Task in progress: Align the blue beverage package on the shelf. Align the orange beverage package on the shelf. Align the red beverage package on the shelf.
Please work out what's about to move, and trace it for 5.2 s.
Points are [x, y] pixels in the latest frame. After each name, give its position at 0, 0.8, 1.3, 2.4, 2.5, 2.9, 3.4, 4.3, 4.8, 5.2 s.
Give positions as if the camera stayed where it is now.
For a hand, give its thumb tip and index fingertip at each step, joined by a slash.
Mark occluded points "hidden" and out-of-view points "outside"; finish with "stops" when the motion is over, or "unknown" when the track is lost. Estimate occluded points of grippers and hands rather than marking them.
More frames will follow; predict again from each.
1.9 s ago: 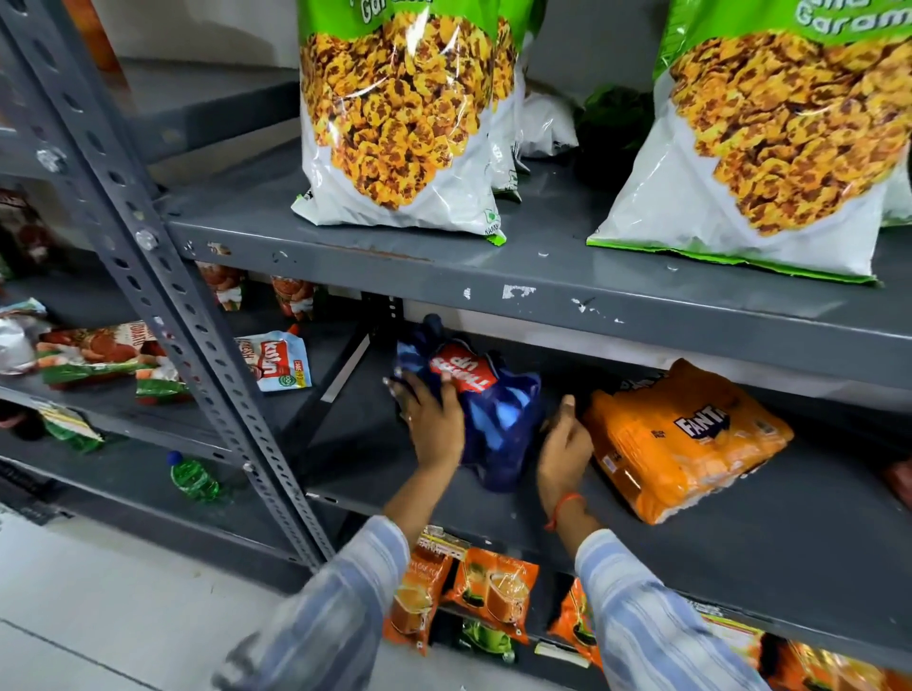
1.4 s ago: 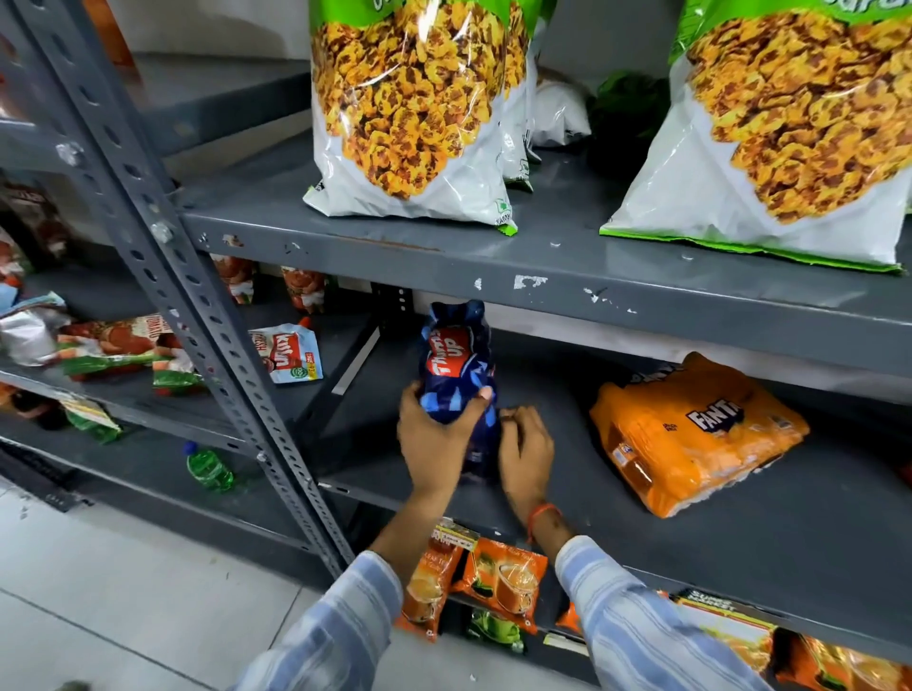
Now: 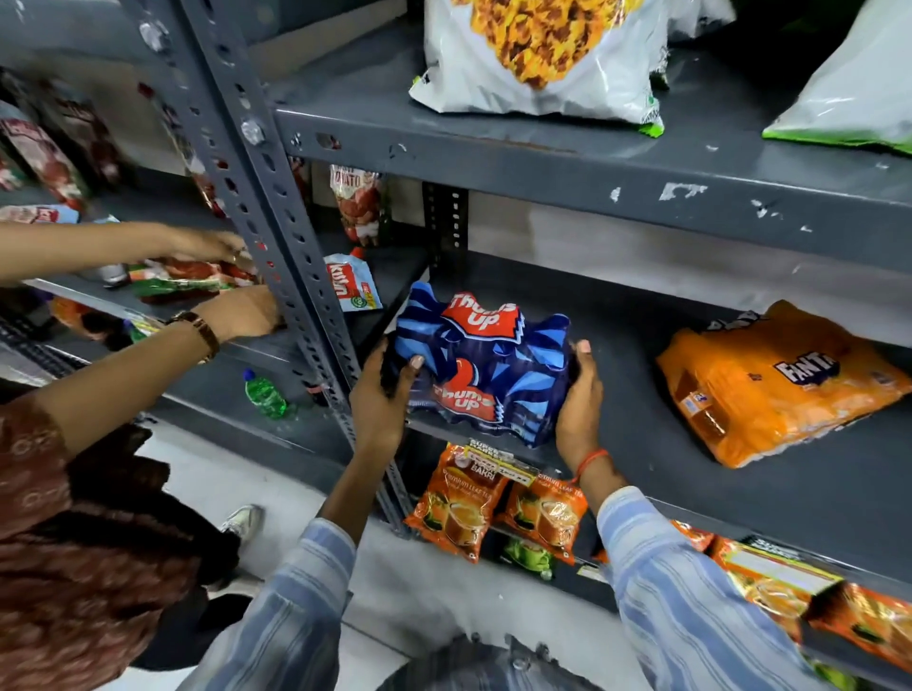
blue Thums Up bottle pack: [482, 363] [413, 352] stops
orange Fanta bottle pack: [781, 380] [781, 380] [778, 380] [790, 410] [825, 418] [840, 409] [786, 410] [786, 452] [771, 451] [771, 451]
left hand: [416, 360]/[393, 337] [649, 381]/[577, 318] [778, 392]/[715, 397] [911, 473]/[788, 424] [884, 419]/[759, 384] outside/[851, 404] [787, 390]/[725, 344] [722, 420]/[709, 396] outside outside
right hand: [575, 350]/[543, 350] [706, 331]/[687, 312] [874, 374]/[872, 367] outside/[850, 453] outside [881, 476]/[887, 492] outside/[890, 378] outside/[862, 419] outside outside

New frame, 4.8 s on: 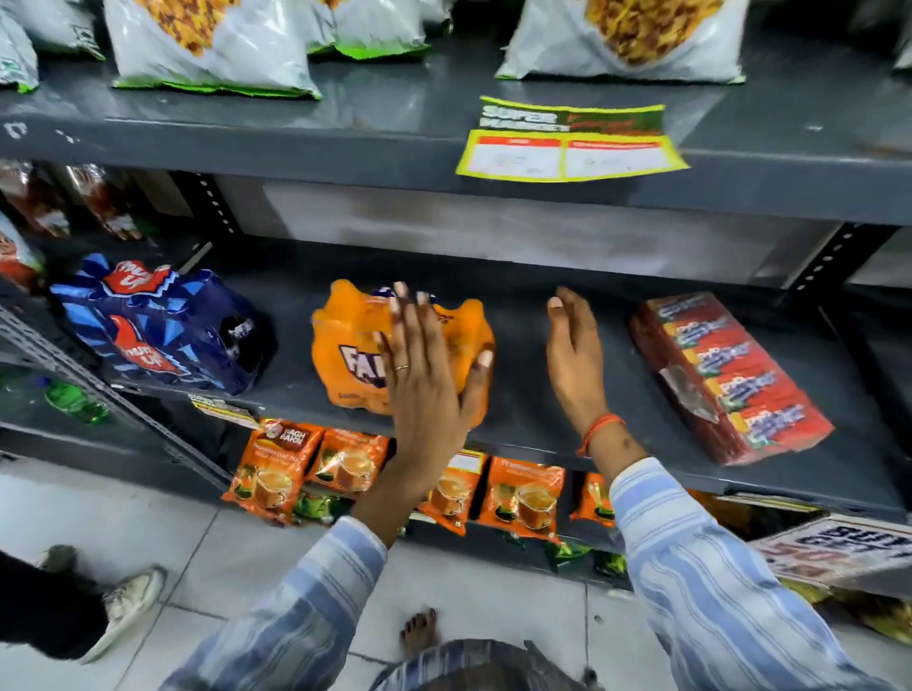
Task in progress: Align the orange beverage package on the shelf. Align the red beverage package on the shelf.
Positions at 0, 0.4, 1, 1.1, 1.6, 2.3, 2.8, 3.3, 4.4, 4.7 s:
red juice carton pack: [728, 376] [720, 373] [717, 362] [726, 357] [738, 366] [731, 374] [748, 383] [744, 387] [765, 430] [740, 425]
left hand: [493, 352]/[431, 302] [679, 394]/[635, 399] [772, 386]/[716, 362] [785, 387]/[731, 349] [757, 403]/[710, 334] [751, 365]/[693, 348] [770, 397]/[768, 349] [735, 374]/[701, 364] [740, 422]/[695, 386] [714, 429]/[692, 405]
right hand: [561, 306]/[560, 294] [730, 370]/[749, 350] [765, 377]/[785, 361] [789, 372]/[789, 363] [819, 345]/[829, 344] [862, 385]/[853, 384] [773, 445]/[747, 435] [859, 372]/[868, 372] outside outside/[910, 446]

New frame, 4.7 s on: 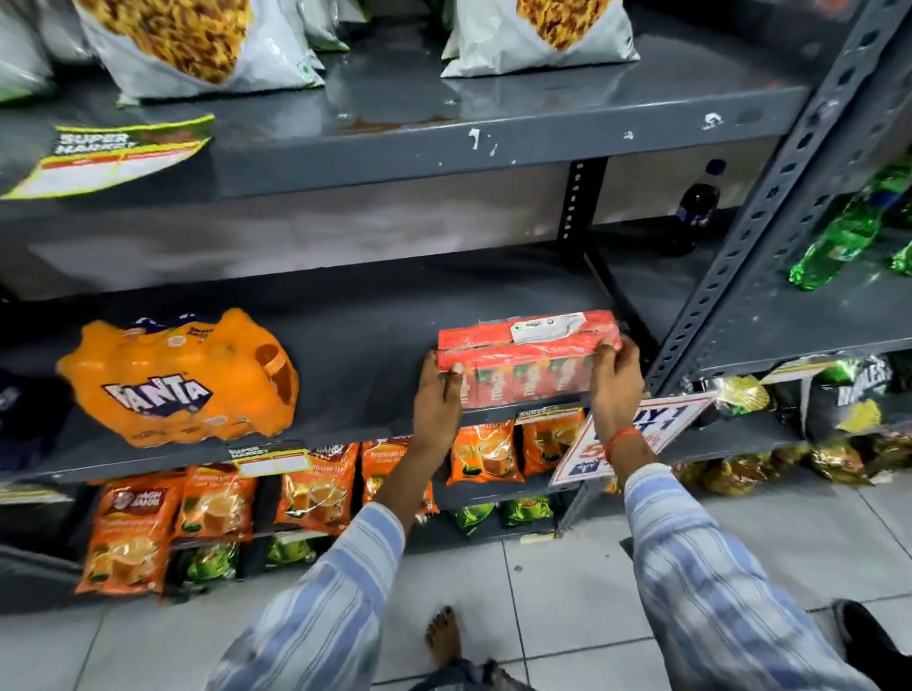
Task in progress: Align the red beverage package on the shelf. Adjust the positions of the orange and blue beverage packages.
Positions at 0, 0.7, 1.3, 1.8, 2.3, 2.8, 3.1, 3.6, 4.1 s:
blue Thums Up bottle pack: [26, 420] [26, 420] [26, 420] [26, 420] [26, 420] [26, 420] [30, 404] [67, 397] [48, 399]
orange Fanta bottle pack: [181, 380] [181, 380] [181, 380] [189, 380] [203, 380] [217, 377] stops
red juice carton pack: [526, 359] [466, 361] [487, 362] stops
left hand: [460, 367]/[450, 352] [392, 372]/[382, 359] [322, 364]/[288, 326] [124, 383]/[98, 366] [121, 386]/[75, 368] outside outside outside outside
right hand: [610, 341]/[611, 339] [540, 346]/[548, 341] [416, 342]/[462, 316] [195, 365]/[243, 324] [195, 360]/[265, 324] outside outside outside outside

